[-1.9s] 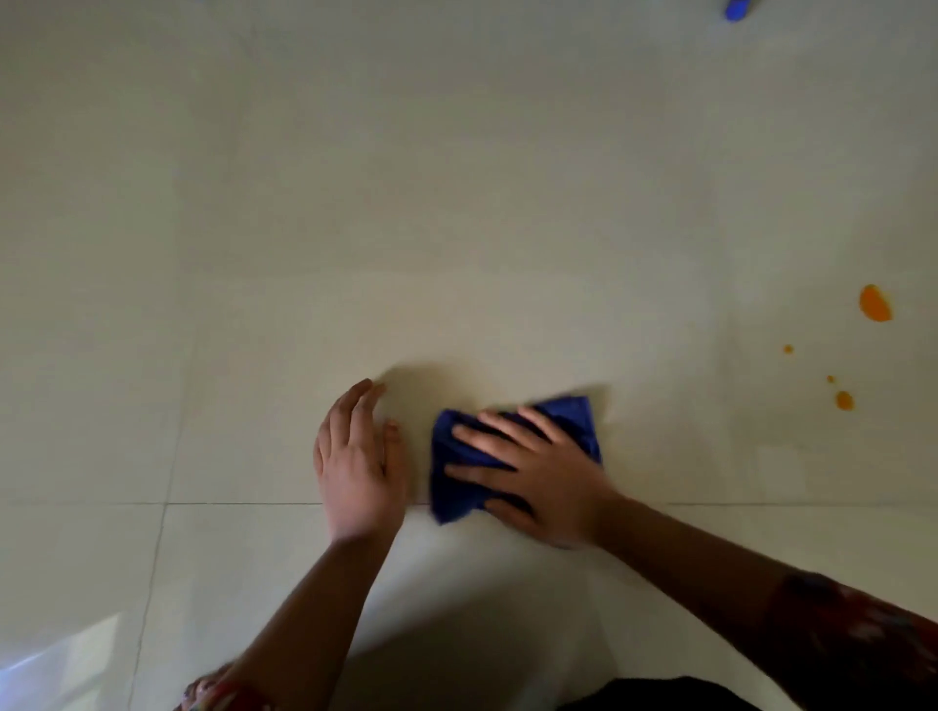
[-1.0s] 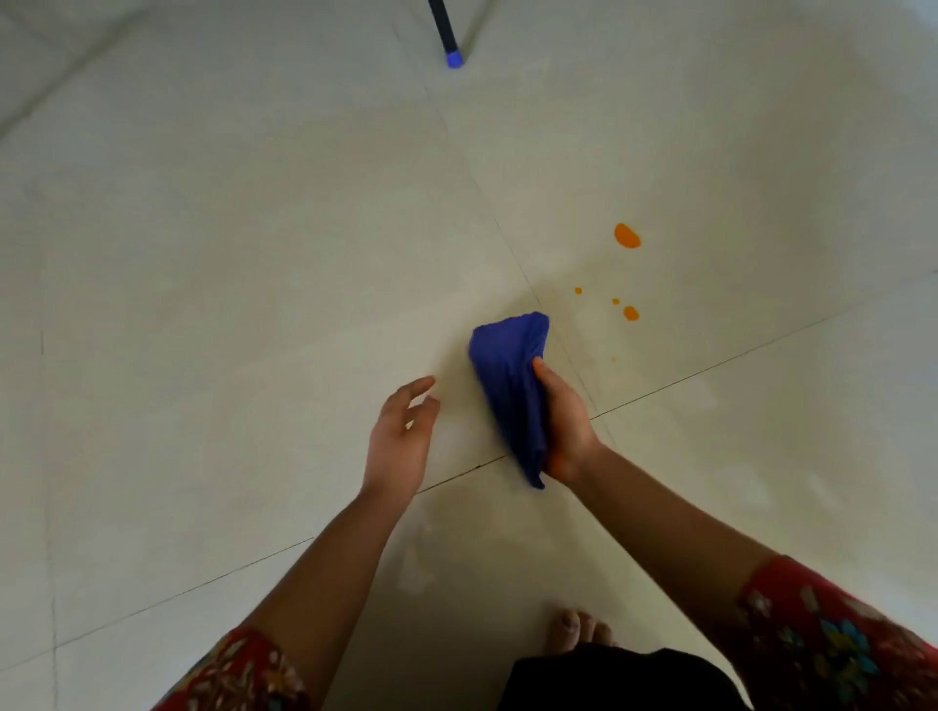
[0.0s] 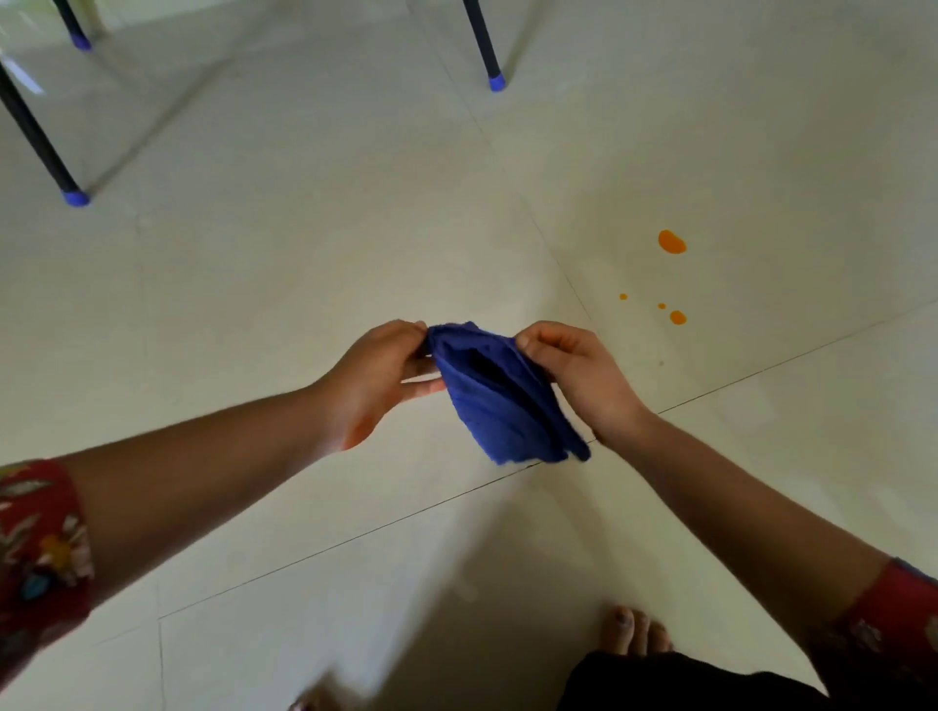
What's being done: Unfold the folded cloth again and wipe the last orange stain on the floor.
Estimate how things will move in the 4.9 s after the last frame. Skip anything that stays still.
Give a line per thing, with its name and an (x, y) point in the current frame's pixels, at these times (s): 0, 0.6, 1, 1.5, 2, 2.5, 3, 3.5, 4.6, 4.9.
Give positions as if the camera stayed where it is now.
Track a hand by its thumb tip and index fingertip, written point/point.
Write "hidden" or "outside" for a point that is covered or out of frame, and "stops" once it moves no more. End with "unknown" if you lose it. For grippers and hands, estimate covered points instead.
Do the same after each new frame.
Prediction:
blue cloth: (503, 396) (482, 390) (453, 381) (423, 409) (444, 379) (393, 327) (415, 390) (406, 423) (426, 379) (406, 390)
left hand: (429, 336)/(452, 343) (463, 331)/(486, 341) (370, 345)/(395, 349) (352, 379)/(377, 389) (287, 324)/(314, 315) (264, 303)/(259, 315) (440, 330)/(434, 348) (347, 356)/(373, 351) (386, 322)/(400, 327) (372, 344)/(354, 332)
right hand: (522, 341)/(514, 362) (507, 335)/(512, 372) (577, 365)/(570, 367) (491, 390)/(489, 403) (584, 328)/(589, 298) (572, 298)/(565, 297) (442, 303)/(406, 318) (489, 383)/(491, 364) (553, 335)/(474, 347) (474, 379)/(499, 331)

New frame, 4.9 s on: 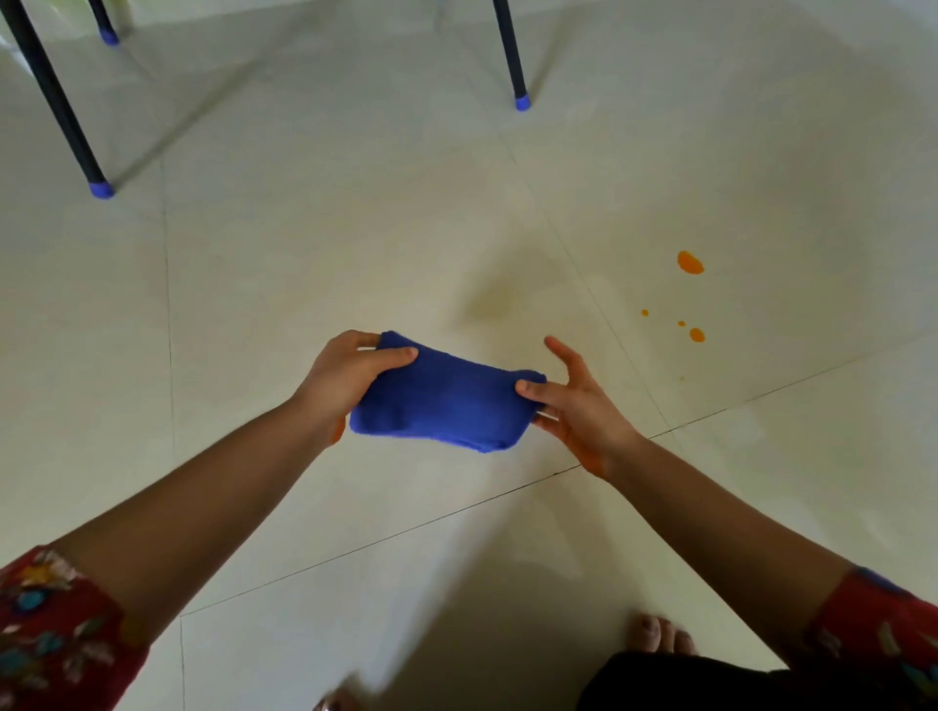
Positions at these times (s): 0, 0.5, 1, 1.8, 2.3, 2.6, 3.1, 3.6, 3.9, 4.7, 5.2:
blue cloth: (444, 399) (504, 438) (584, 385) (664, 403) (742, 401) (686, 368) (667, 386) (716, 370) (691, 363) (716, 275) (710, 289)
left hand: (416, 352)/(393, 339) (447, 418)/(447, 403) (528, 362)/(530, 355) (574, 351)/(571, 334) (595, 353)/(582, 320) (597, 359)/(585, 325) (587, 353)/(582, 323) (597, 328)/(580, 295) (606, 310)/(581, 269) (604, 311)/(578, 269) (615, 304)/(587, 267)
right hand: (513, 390)/(533, 344) (565, 432)/(541, 423) (648, 391)/(627, 385) (657, 408)/(643, 386) (732, 368)/(766, 348) (675, 349)/(667, 321) (652, 378)/(631, 349) (700, 358)/(691, 325) (675, 350)/(665, 327) (698, 256)/(700, 238) (692, 272)/(697, 251)

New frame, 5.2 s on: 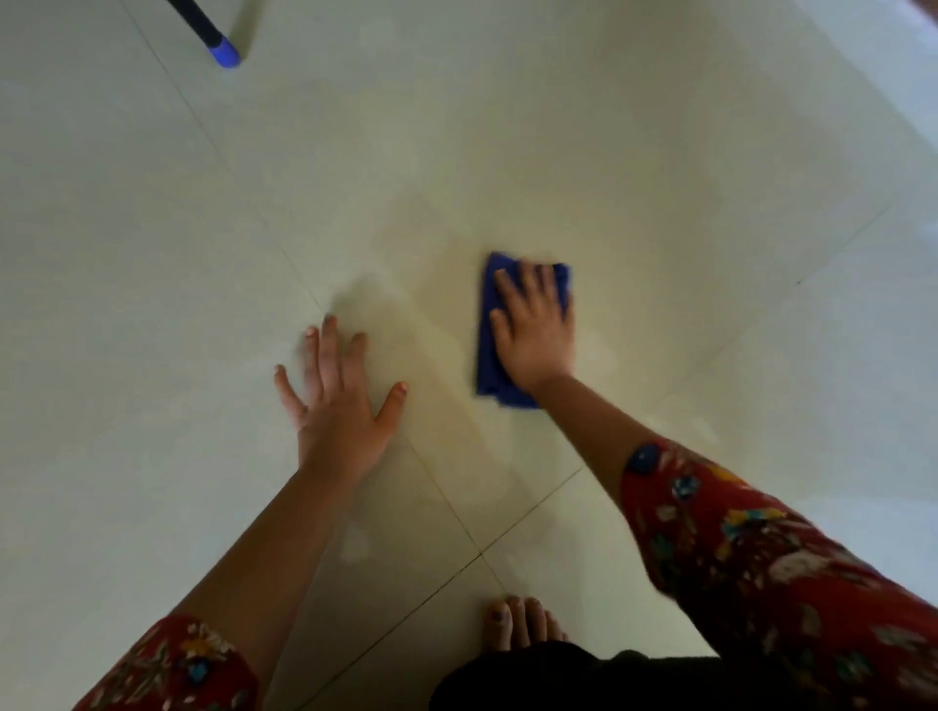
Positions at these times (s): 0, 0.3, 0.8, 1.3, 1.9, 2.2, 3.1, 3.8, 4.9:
blue cloth: (522, 330) (641, 390) (595, 294) (471, 213) (406, 225) (419, 330) (466, 374) (253, 417) (42, 394)
left hand: (401, 383)/(359, 332) (466, 385)/(446, 318) (393, 322)/(351, 266) (341, 323)/(270, 269) (318, 385)/(239, 316) (338, 439)/(257, 357) (256, 482)/(211, 426) (174, 491)/(94, 447) outside
right hand: (497, 313)/(503, 277) (629, 366)/(648, 337) (584, 269)/(606, 244) (447, 195)/(460, 165) (373, 211)/(371, 177) (397, 328)/(378, 294) (434, 361)/(440, 317) (222, 430)/(185, 394) (10, 414)/outside

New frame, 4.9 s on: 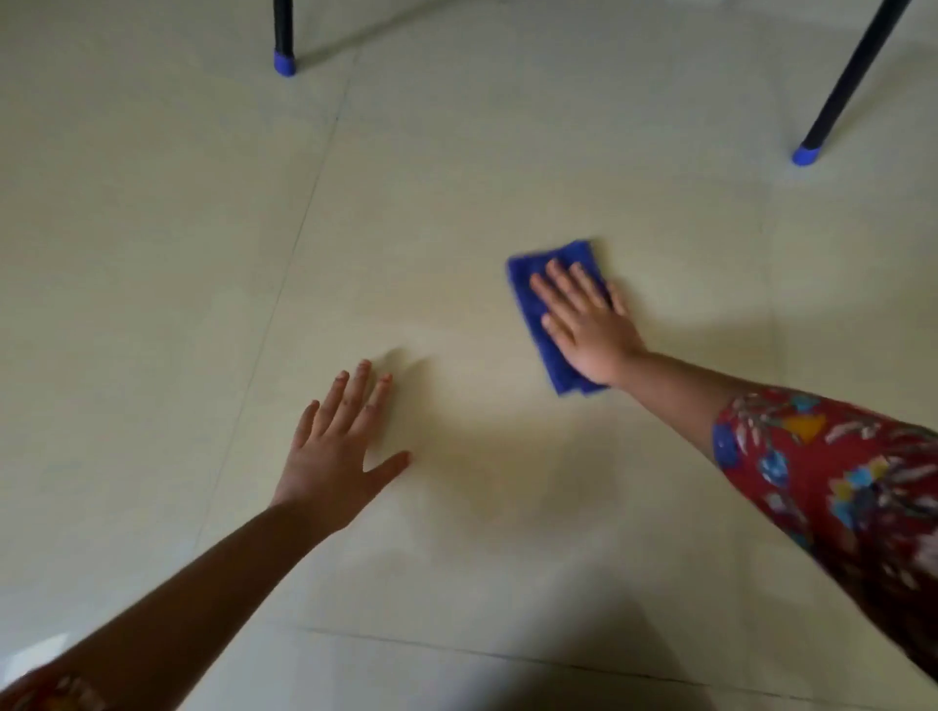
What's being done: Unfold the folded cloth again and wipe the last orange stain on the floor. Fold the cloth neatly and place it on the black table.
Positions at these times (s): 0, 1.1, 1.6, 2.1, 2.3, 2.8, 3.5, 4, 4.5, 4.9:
blue cloth: (563, 315) (511, 582) (474, 575) hidden hidden hidden hidden hidden hidden hidden
left hand: (409, 453)/(381, 370) (361, 552)/(360, 485) (243, 509)/(278, 491) unknown
right hand: (546, 317)/(541, 275) (475, 585)/(499, 526) (483, 537)/(533, 526) unknown

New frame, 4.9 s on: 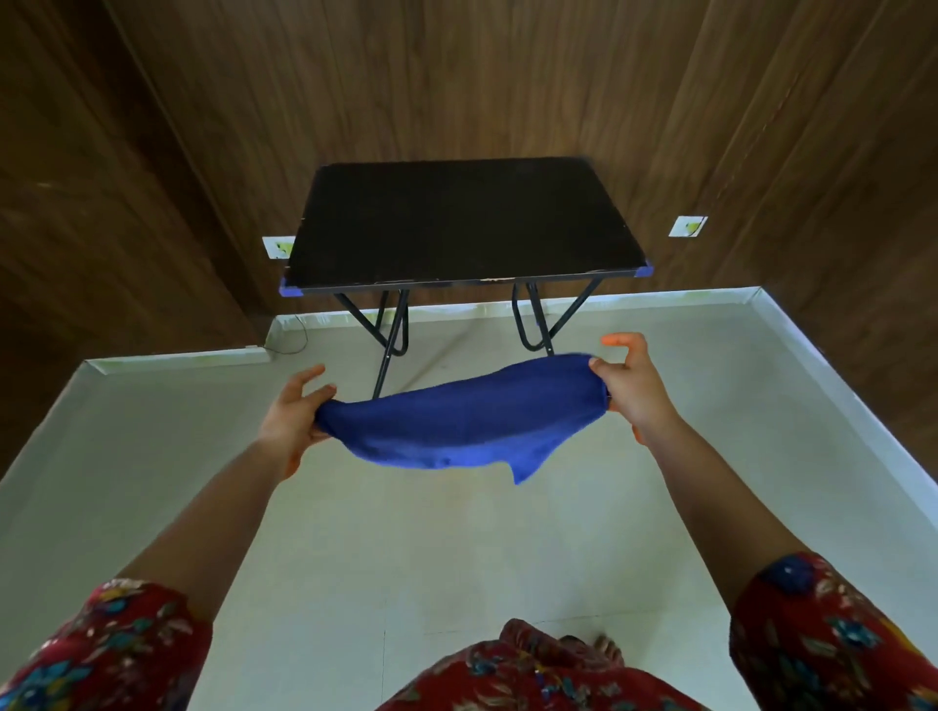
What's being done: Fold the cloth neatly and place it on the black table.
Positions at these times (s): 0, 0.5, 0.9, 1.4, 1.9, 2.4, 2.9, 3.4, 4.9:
blue cloth: (469, 419) (461, 427) (466, 387) (446, 493) (457, 481) (480, 485) (446, 481) (441, 466) (477, 282)
left hand: (334, 388)/(330, 369) (347, 419)/(358, 393) (320, 336)/(334, 337) (373, 458)/(377, 412) (361, 469)/(355, 462) (402, 436)/(416, 458) (423, 425)/(461, 429) (382, 422)/(408, 430) (455, 280)/(460, 277)
right hand: (594, 357)/(596, 343) (583, 384)/(569, 359) (603, 349)/(594, 338) (551, 430)/(554, 398) (565, 471)/(565, 459) (588, 391)/(571, 397) (499, 405)/(475, 411) (508, 436)/(494, 430) (497, 276)/(493, 276)

